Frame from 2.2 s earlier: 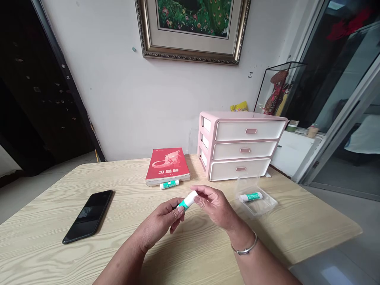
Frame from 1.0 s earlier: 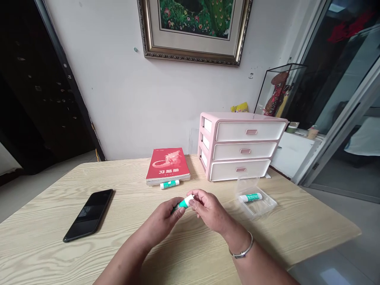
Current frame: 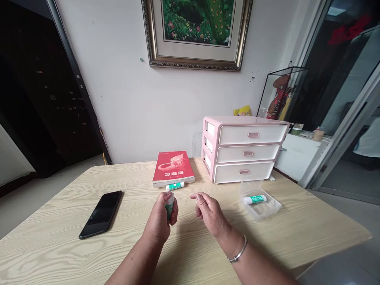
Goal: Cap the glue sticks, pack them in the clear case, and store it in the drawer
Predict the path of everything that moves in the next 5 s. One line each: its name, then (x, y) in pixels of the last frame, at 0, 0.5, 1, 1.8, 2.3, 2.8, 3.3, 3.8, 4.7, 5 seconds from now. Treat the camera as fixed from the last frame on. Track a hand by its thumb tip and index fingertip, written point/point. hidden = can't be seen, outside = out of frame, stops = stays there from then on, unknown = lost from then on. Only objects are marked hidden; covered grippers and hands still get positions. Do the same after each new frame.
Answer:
green and white glue stick: (169, 208) (193, 210) (257, 202) (263, 210) stops
green and white glue stick: (175, 186) (175, 186) (175, 186) (175, 186) (178, 191) (183, 198) (189, 202) stops
white glue stick cap: hidden hidden (201, 199) (201, 199) (201, 199) (198, 190) (198, 190) (195, 198) stops
left hand: (171, 192)/(172, 209) (188, 201)/(201, 204) (187, 199)/(196, 202) (172, 197)/(173, 187) (178, 196)/(178, 188) (185, 198)/(186, 201) (191, 201)/(192, 211) (192, 204)/(192, 215) stops
right hand: (198, 194)/(191, 198) (191, 213)/(188, 202) (262, 207)/(256, 204) (205, 201)/(201, 190) (201, 202)/(197, 194) (199, 188)/(196, 182) (201, 191)/(195, 183) (198, 198)/(193, 191) (195, 197)/(194, 199) (195, 200)/(191, 195)

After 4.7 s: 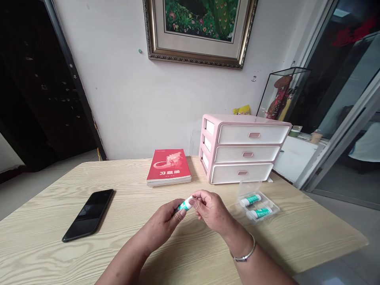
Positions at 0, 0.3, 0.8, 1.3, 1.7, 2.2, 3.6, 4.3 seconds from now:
green and white glue stick: (185, 206) (183, 207) (185, 206) (162, 211) (173, 213) (183, 219) (208, 235) (210, 242)
green and white glue stick: (251, 200) (251, 200) (251, 200) (251, 200) (251, 200) (225, 213) (208, 210) (208, 209)
white glue stick cap: (189, 202) (189, 202) (189, 203) (182, 200) (177, 198) (186, 203) hidden hidden
clear plastic case: (257, 206) (257, 206) (257, 206) (257, 206) (258, 209) (223, 218) (206, 223) (206, 223)
left hand: (188, 210)/(188, 216) (187, 209)/(186, 218) (185, 204)/(184, 215) (166, 194)/(164, 214) (175, 195)/(178, 212) (181, 208)/(186, 213) (193, 224)/(199, 215) (191, 223)/(198, 218)
right hand: (191, 199)/(190, 201) (191, 203)/(186, 197) (191, 200)/(187, 196) (220, 208)/(211, 208) (267, 220)/(256, 210) (217, 227)/(210, 228) (212, 213)/(207, 210) (209, 212)/(207, 211)

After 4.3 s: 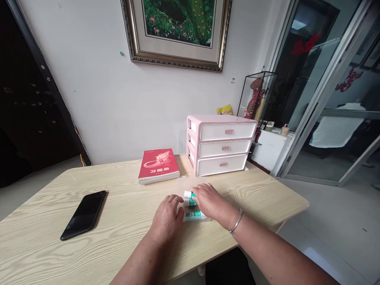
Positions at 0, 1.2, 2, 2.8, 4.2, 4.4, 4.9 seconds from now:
green and white glue stick: (233, 193) (233, 193) (233, 193) (233, 193) (233, 193) (194, 202) (195, 201)
left hand: (179, 208)/(186, 204) (192, 210)/(192, 214) (177, 198)/(174, 186) (181, 217)/(189, 204) stops
right hand: (194, 197)/(193, 197) (194, 200)/(191, 199) (201, 198)/(196, 197) (205, 218)/(198, 205) stops

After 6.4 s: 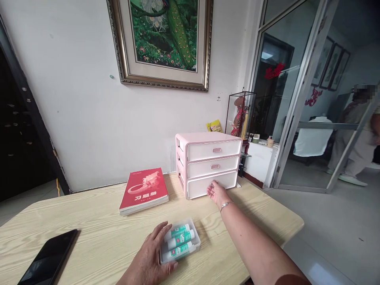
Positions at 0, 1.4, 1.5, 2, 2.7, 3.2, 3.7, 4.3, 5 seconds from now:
green and white glue stick: (180, 240) (180, 240) (180, 239) (170, 226) hidden hidden hidden hidden hidden
green and white glue stick: (179, 250) (179, 250) (180, 249) (171, 233) hidden hidden hidden hidden hidden
green and white glue stick: (178, 231) (178, 231) (178, 230) (168, 219) hidden hidden hidden hidden hidden
clear plastic case: (179, 241) (179, 241) (180, 241) (170, 226) (215, 186) (216, 192) (216, 192) hidden hidden
white drawer with pink handle: (213, 184) (229, 203) (228, 202) (228, 203) (229, 205) (229, 205) (228, 204) (215, 186) (213, 183)
left hand: (173, 263)/(172, 226) (172, 260)/(177, 225) (171, 260)/(177, 226) (171, 236)/(167, 214) (218, 191)/(209, 180) (213, 197)/(212, 189) (187, 199)/(187, 198) (145, 231)/(149, 229) (141, 229)/(145, 228)
right hand: (210, 179)/(209, 181) (228, 197)/(228, 201) (228, 197)/(228, 201) (228, 198)/(228, 202) (229, 200)/(228, 204) (229, 200)/(228, 204) (228, 197)/(226, 202) (212, 181)/(212, 186) (205, 184)/(205, 189)

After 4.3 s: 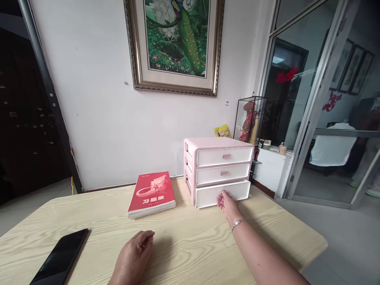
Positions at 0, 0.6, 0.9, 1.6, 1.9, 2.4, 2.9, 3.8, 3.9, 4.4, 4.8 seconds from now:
left hand: (152, 237)/(156, 236) (149, 235)/(152, 234) (144, 217)/(144, 207) (114, 202)/(103, 162) (111, 196)/(105, 161) (106, 200)/(99, 163) (109, 197)/(100, 162) (110, 194)/(103, 161) stops
right hand: (221, 189)/(221, 194) (213, 191)/(214, 197) unknown

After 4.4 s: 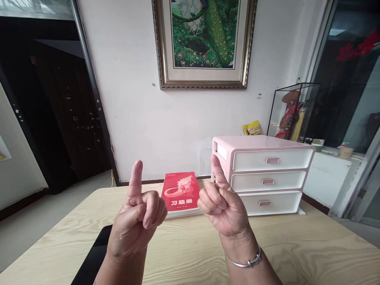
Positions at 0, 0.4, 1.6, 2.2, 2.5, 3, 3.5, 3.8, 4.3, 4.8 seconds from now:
clear plastic case: hidden hidden hidden hidden hidden hidden (269, 217) (269, 217) (259, 214) (257, 208)
white drawer with pink handle: (264, 203) (264, 203) (264, 203) (264, 203) (264, 203) (270, 210) (304, 244) (315, 244) stops
left hand: (148, 203)/(140, 163) (150, 203)/(140, 162) (164, 194)/(160, 168) (193, 234)/(196, 237) (193, 248)/(197, 248) (191, 247)/(195, 245) (193, 249)/(195, 247) (192, 249)/(195, 247) (194, 251)/(196, 249) (190, 249)/(195, 248)
right hand: (220, 187)/(213, 158) (220, 187)/(213, 158) (202, 189)/(198, 168) (239, 206)/(238, 205) (264, 204)/(258, 206) (263, 202)/(260, 206) (288, 231)/(287, 240) (285, 218)/(287, 219) (251, 197)/(253, 193) (258, 201)/(256, 193)

